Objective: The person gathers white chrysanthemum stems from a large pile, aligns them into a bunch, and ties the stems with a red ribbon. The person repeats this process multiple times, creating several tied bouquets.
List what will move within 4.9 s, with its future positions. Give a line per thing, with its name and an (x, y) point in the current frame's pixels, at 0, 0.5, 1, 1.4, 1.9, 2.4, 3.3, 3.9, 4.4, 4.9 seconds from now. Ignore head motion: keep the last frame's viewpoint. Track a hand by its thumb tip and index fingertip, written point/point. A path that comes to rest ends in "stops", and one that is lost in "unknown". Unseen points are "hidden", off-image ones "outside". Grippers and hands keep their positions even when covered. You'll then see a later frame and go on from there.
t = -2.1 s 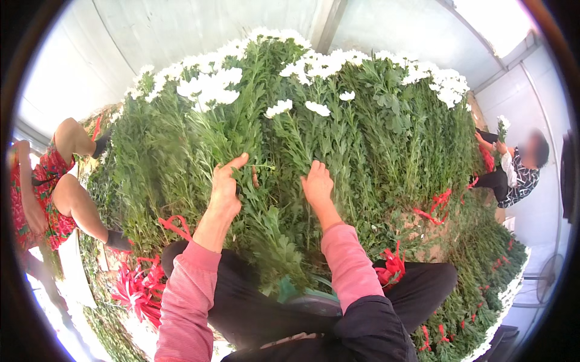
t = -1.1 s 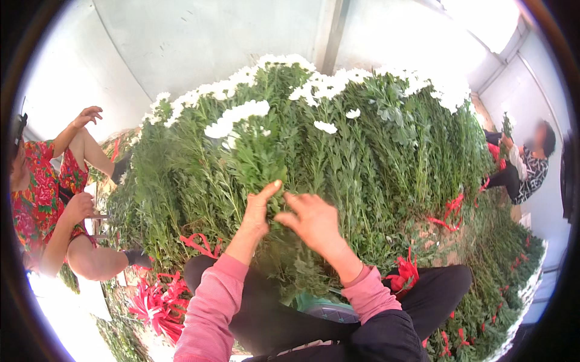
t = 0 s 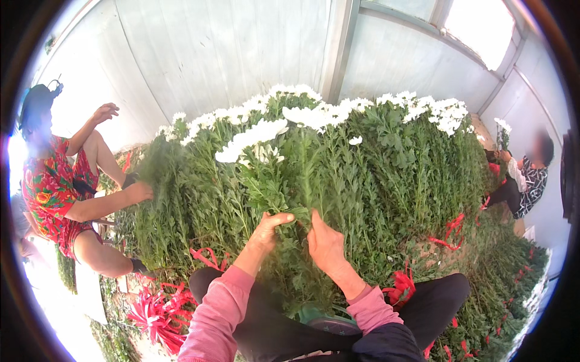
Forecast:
bunch of white chrysanthemums: (274, 192) (332, 189) (404, 261) (380, 279) (378, 282) (378, 278) (358, 287) (229, 219) (216, 229) (238, 203)
left hand: (288, 215)/(291, 213) (332, 223)/(338, 215) (380, 301)/(388, 252) (378, 267)/(376, 263) (349, 305)/(364, 266) (358, 303)/(367, 262) (332, 304)/(338, 277) (224, 272)/(210, 251) (252, 250)/(240, 242) (273, 231)/(266, 228)
right hand: (311, 231)/(315, 209) (361, 234)/(375, 206) (403, 275)/(403, 258) (389, 284)/(385, 276) (389, 277)/(388, 268) (399, 285)/(394, 283) (373, 284)/(373, 281) (420, 258)/(419, 258) (430, 239)/(426, 239) (432, 245)/(431, 242)

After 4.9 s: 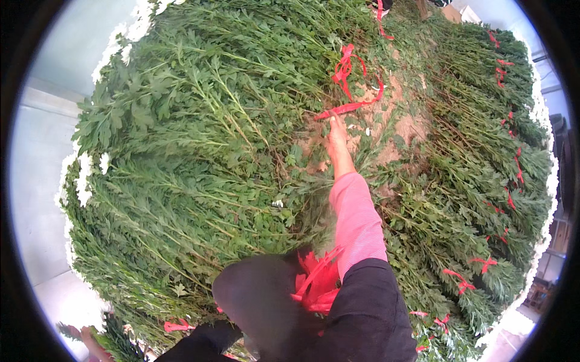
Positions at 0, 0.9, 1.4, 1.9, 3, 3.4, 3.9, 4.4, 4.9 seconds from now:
bunch of white chrysanthemums: (118, 342) (108, 354) hidden hidden hidden hidden outside outside outside
red ribbon: (349, 108) (203, 340) outside outside outside outside outside outside outside
left hand: (150, 320)/(150, 314) outside/(159, 354) outside/(137, 344) outside/(134, 358) (116, 361)/(105, 333) outside/(110, 357) outside/(182, 354) (245, 339)/(231, 331) (232, 345)/(229, 342)
right hand: (332, 117)/(330, 112) (199, 326)/(192, 320) (153, 357)/(142, 349) (134, 345)/(122, 337) (201, 298)/(173, 241) (217, 329)/(226, 336) outside outside (199, 350)/(201, 340)

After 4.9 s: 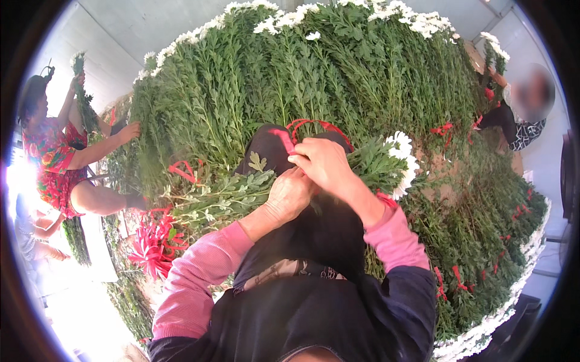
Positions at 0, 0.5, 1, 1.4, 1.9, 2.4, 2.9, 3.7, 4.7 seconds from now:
bunch of white chrysanthemums: (304, 181) (311, 175) (311, 175) (311, 175) (311, 175) (311, 175) (311, 175) (311, 175) (344, 119)
red ribbon: (287, 145) (307, 163) (299, 173) (303, 162) (304, 174) (322, 173) (303, 170) (309, 174) hidden
left hand: (313, 183)/(312, 180) (303, 150)/(312, 156) (300, 159)/(307, 162) (302, 154)/(302, 148) (287, 143)/(277, 158) (321, 183)/(316, 174) (307, 164)/(309, 160) (303, 173)/(305, 168) (319, 225)/(327, 205)
right hand: (293, 159)/(300, 156) (326, 157)/(317, 159) (309, 170)/(312, 164) (312, 158)/(307, 153) (337, 194)/(340, 189) (334, 172)/(334, 179) (313, 175)/(316, 172) (315, 177)/(315, 175) (385, 143)/(381, 120)

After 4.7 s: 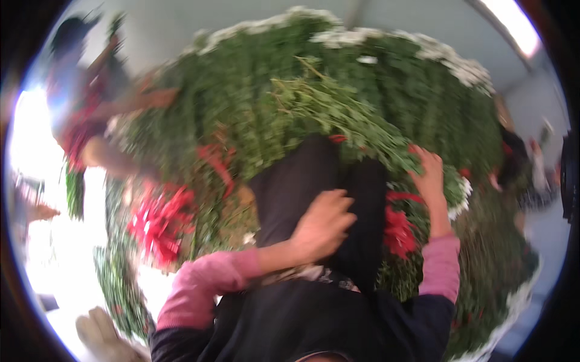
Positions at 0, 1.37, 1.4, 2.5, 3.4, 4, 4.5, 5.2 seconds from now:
red ribbon: (337, 138) (337, 138) (337, 138) (414, 215) (418, 204) (422, 195) stops
bunch of white chrysanthemums: hidden hidden hidden hidden (335, 93) (271, 82) (299, 90) (255, 104)
left hand: (339, 235)/(351, 217) (288, 180)/(295, 164) (285, 177)/(291, 162) (467, 262)/(488, 267) (291, 115)/(295, 111) (286, 94)/(285, 100) (312, 103)/(302, 108) (267, 104)/(271, 110)
right hand: (408, 169)/(409, 146) (460, 195)/(467, 186) (449, 171)/(454, 161) (418, 212)/(419, 201) (332, 117)/(347, 101) (293, 126)/(311, 108) (312, 90)/(321, 90) (331, 85)/(332, 75)

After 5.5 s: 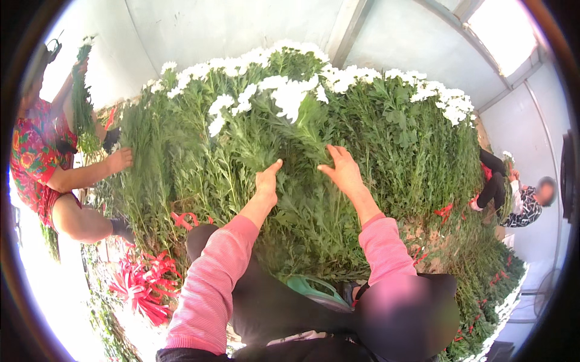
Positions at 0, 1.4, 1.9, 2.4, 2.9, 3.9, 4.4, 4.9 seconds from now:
bunch of white chrysanthemums: (258, 163) (250, 172) (244, 173) (252, 167) (244, 160) (250, 162) (234, 163) (249, 158)
left hand: (281, 160)/(263, 170) (253, 172)/(263, 174) (257, 172)/(259, 171) (264, 173)/(252, 181) (256, 167)/(253, 166) (262, 172)/(253, 170) (248, 169)/(244, 164) (264, 162)/(265, 159)
right hand: (320, 166)/(329, 146) (284, 184)/(290, 175) (320, 157)/(330, 150) (274, 185)/(276, 175) (294, 188)/(297, 181) (347, 176)/(350, 176) (402, 145)/(412, 130) (315, 181)/(322, 171)

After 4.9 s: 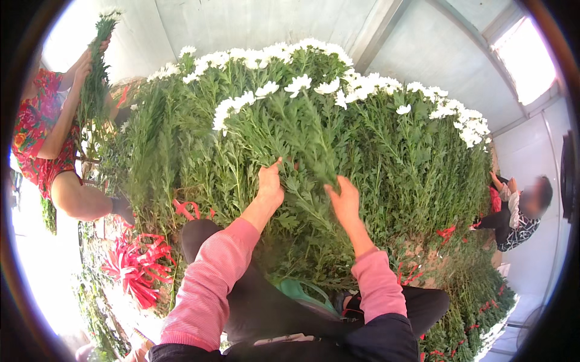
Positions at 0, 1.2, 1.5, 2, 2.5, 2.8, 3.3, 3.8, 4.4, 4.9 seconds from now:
bunch of white chrysanthemums: (263, 154) (306, 161) (311, 160) (320, 161) (276, 163) (252, 165) (266, 160) (264, 162) (279, 160) (288, 156)
left hand: (277, 160)/(279, 157) (320, 188)/(321, 180) (313, 187)/(312, 182) (326, 189)/(323, 182) (291, 200)/(291, 189) (272, 183)/(272, 176) (286, 178)/(282, 172) (281, 180)/(279, 174) (303, 173)/(278, 182) (306, 161)/(293, 170)
right hand: (327, 187)/(334, 178) (328, 139)/(328, 130) (335, 145)/(351, 130) (337, 137)/(349, 127) (269, 159)/(282, 142) (348, 157)/(358, 149) (327, 167)/(334, 155) (394, 159)/(399, 149) (383, 173)/(385, 170) (315, 190)/(323, 187)

